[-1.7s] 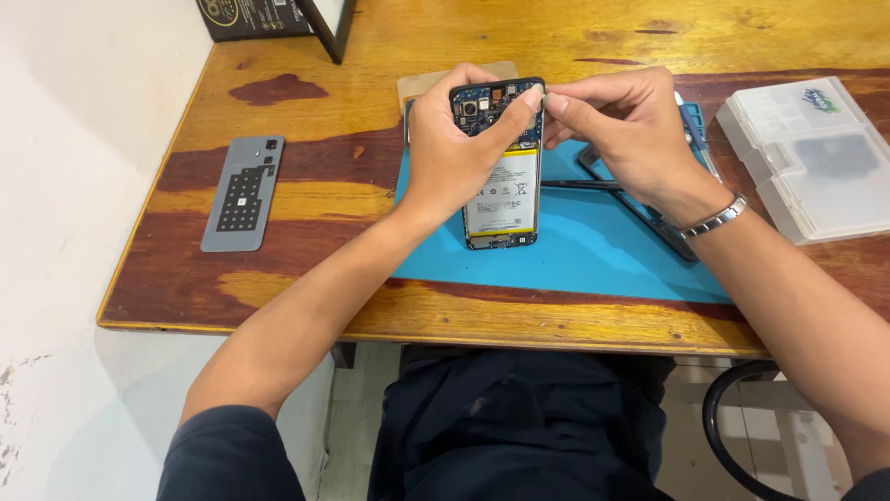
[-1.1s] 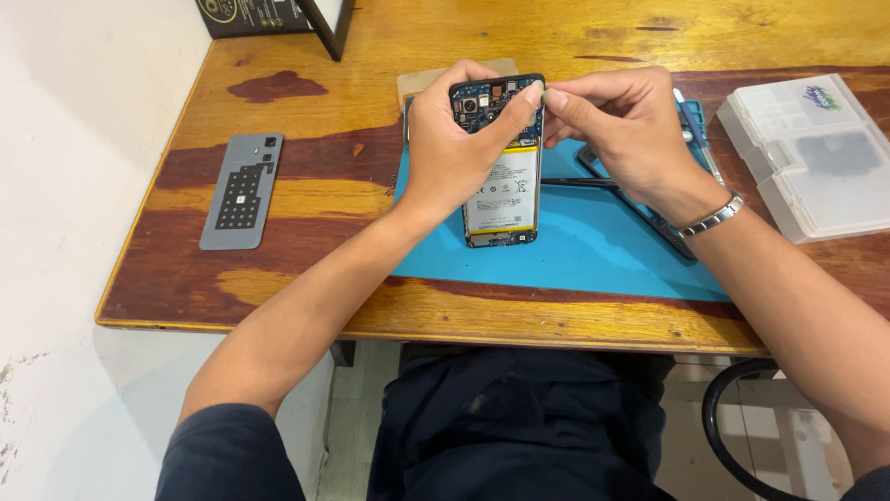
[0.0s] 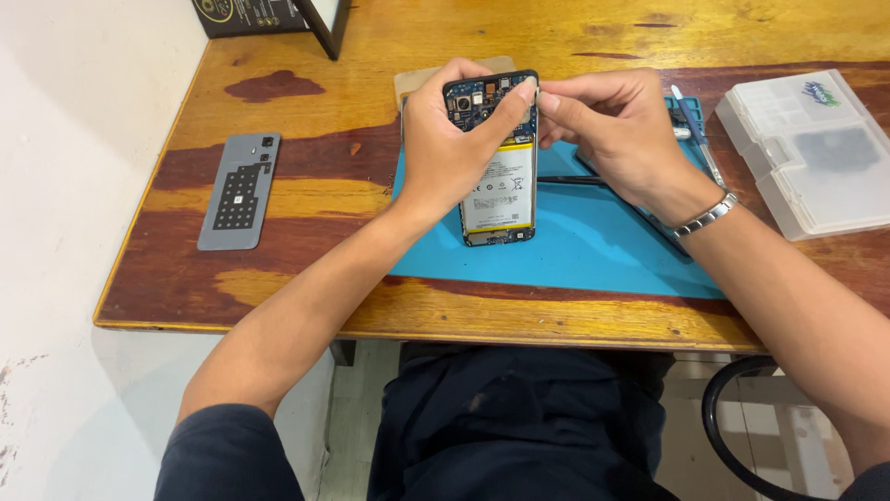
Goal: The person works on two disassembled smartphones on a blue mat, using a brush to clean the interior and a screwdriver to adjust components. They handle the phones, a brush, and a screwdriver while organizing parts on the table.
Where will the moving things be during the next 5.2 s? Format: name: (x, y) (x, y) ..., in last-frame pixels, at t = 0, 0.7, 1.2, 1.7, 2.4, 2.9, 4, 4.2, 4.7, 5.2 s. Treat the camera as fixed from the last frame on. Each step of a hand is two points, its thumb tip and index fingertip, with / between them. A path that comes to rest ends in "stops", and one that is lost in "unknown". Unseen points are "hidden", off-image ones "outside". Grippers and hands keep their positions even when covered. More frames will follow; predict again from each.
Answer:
left hand: (527, 92)/(503, 98) (528, 87)/(503, 103) (532, 92)/(502, 100) (530, 123)/(518, 97) (522, 118)/(523, 92) (523, 115)/(519, 88) (521, 118)/(525, 92) (520, 118)/(525, 91) (520, 113)/(523, 78) (521, 113)/(519, 90)

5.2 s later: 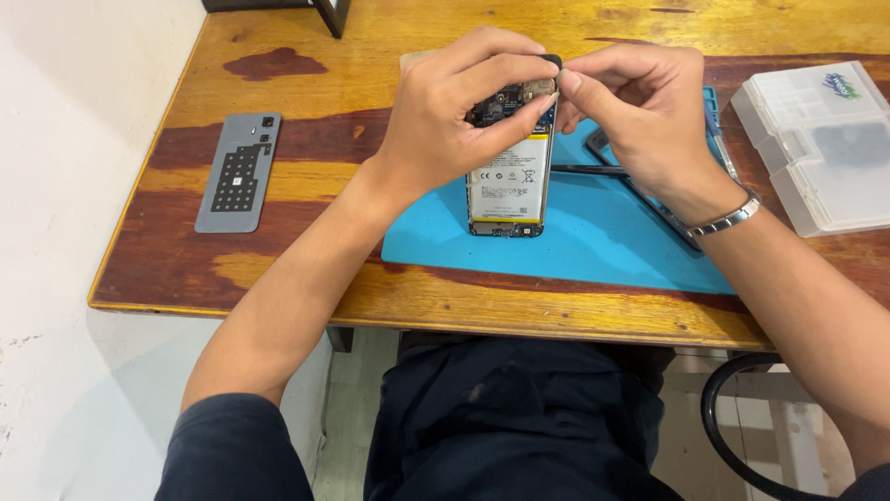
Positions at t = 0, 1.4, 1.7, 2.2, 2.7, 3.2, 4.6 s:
opened phone with blue circuit board and battery: (508, 150) (506, 150) (506, 148) (506, 147) (504, 146) (504, 147) (489, 141)
left hand: (542, 97)/(543, 72) (545, 78)/(541, 54) (543, 75)/(540, 53) (547, 78)/(539, 55) (542, 75)/(538, 54) (545, 79)/(536, 52) (518, 56)/(515, 50)
right hand: (566, 81)/(557, 79) (565, 85)/(558, 89) (571, 79)/(558, 85) (569, 81)/(555, 81) (564, 86)/(551, 85) (560, 86)/(549, 85) (547, 97)/(530, 79)

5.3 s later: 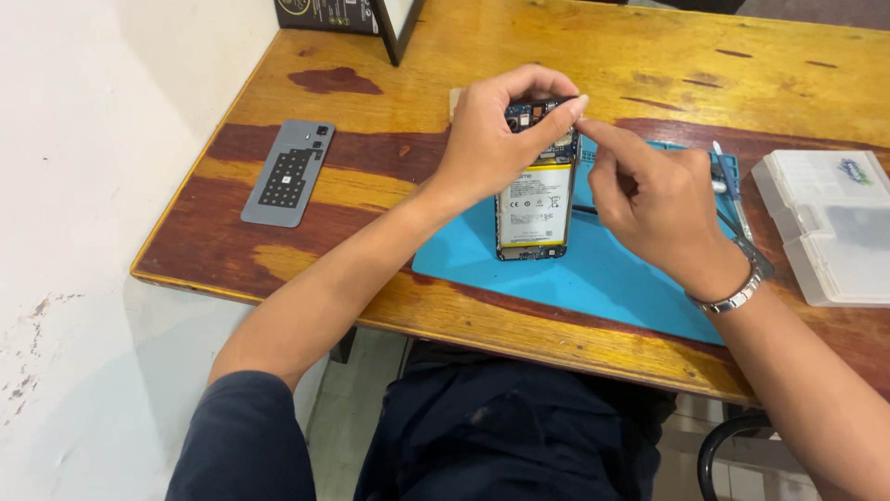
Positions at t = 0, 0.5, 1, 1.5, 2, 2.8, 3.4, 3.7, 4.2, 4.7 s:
opened phone with blue circuit board and battery: (535, 181) (532, 180) (527, 183) (530, 182) (517, 214) (517, 270) stops
left hand: (577, 108)/(574, 100) (568, 104)/(558, 95) (558, 103)/(549, 101) (561, 101)/(553, 99) (531, 132)/(519, 127) (475, 228)/(453, 218) (531, 310)/(565, 241) (535, 313)/(577, 250) (534, 307)/(555, 248) (538, 312)/(586, 257)
right hand: (600, 153)/(585, 122) (592, 173)/(568, 145) (563, 199)/(592, 199) (545, 214)/(555, 221) (539, 241)/(550, 239) (581, 259)/(589, 257) (601, 280)/(613, 270) (598, 274)/(613, 269) (593, 266)/(612, 267) (606, 291)/(615, 275)

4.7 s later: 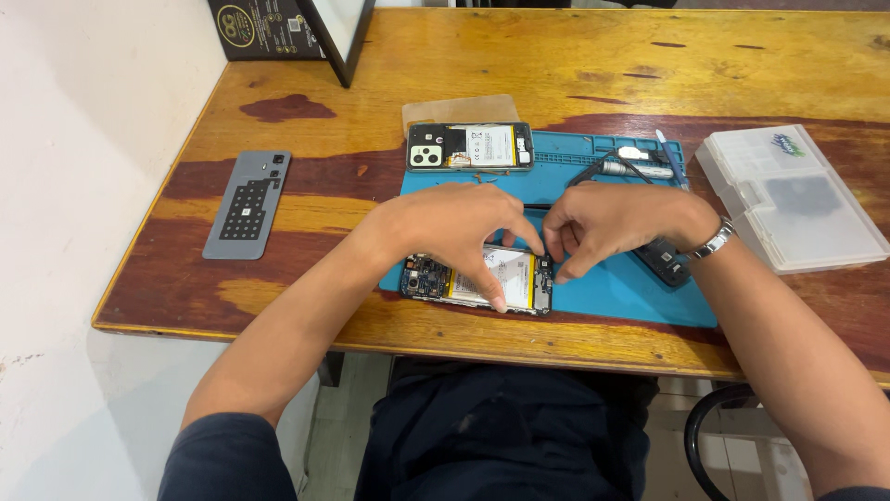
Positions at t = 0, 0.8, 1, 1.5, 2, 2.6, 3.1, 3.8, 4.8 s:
black plastic phone midframe: (655, 252) (655, 252) (655, 252) (655, 252) (655, 252) (655, 252) (639, 234) (542, 169) (483, 152)
left hand: (496, 316)/(538, 256) (495, 314)/(534, 254) (495, 314)/(535, 259) (499, 314)/(540, 267) (497, 174)/(478, 189) (456, 186)/(449, 115) (455, 180)/(442, 119) (456, 76)/(517, 116) (463, 189)/(516, 101)
right hand: (561, 287)/(569, 270) (552, 277)/(571, 268) (548, 283)/(572, 268) (555, 251)/(558, 254) (557, 216)/(559, 197) (588, 156)/(610, 151) (618, 182)/(638, 178) (546, 163)/(538, 156) (511, 218)/(531, 110)

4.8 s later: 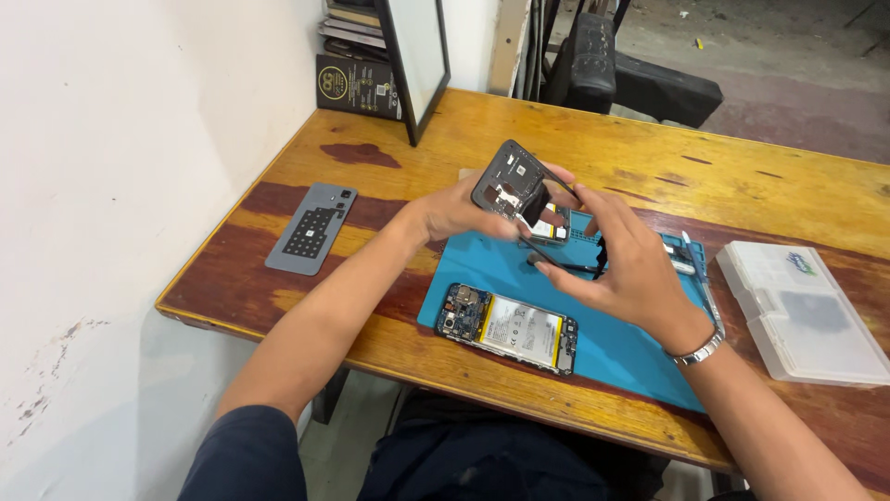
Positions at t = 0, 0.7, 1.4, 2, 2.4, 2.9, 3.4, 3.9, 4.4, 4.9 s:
black plastic phone midframe: (540, 209) (506, 299) (508, 320) (508, 320) (508, 320) (508, 320) (508, 320) (508, 320) (508, 320) (517, 303)
tiny metal bracket: hidden hidden (520, 240) (526, 238) (541, 223) (562, 233) (560, 221) (554, 236) (554, 239) (561, 217)
left hand: (515, 237)/(565, 175) (497, 129)/(505, 153) (509, 248)/(515, 233) (514, 236)/(514, 231) (533, 227)/(530, 221) (551, 240)/(551, 232) (534, 257)/(541, 232) (544, 248)/(546, 238) (514, 290)/(518, 249) (499, 333)/(525, 278)
right hand: (546, 271)/(578, 184) (533, 338)/(521, 266) (591, 243)/(591, 235) (568, 257)/(568, 246) (566, 243)/(564, 224) (569, 227)/(560, 217) (574, 227)/(568, 211) (562, 241)/(554, 226) (559, 244)/(555, 241) (571, 225)/(561, 210)

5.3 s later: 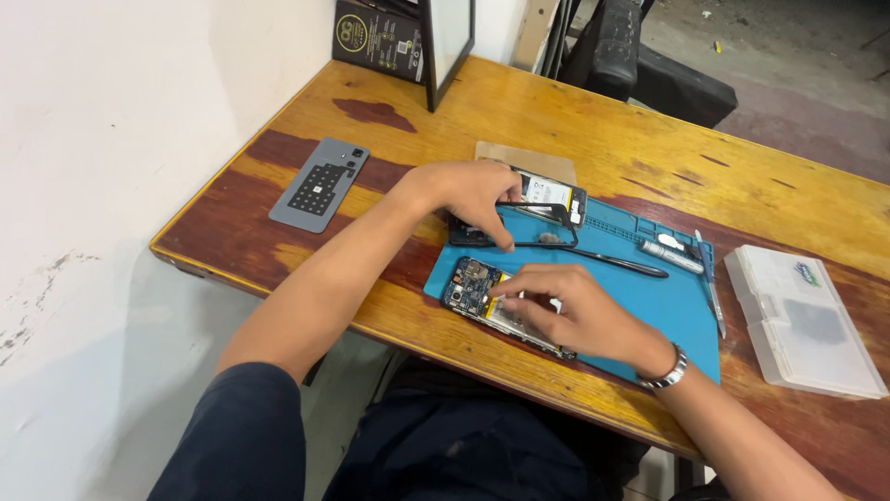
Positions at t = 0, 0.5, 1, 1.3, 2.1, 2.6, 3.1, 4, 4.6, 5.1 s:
right hand: (508, 309)/(491, 296) (502, 311)/(485, 302) (507, 319)/(484, 306) (505, 319)/(484, 303) (502, 328)/(483, 306) (494, 336)/(485, 311) (500, 331)/(486, 308) (499, 336)/(483, 302) (509, 310)/(493, 293) (507, 324)/(494, 308)

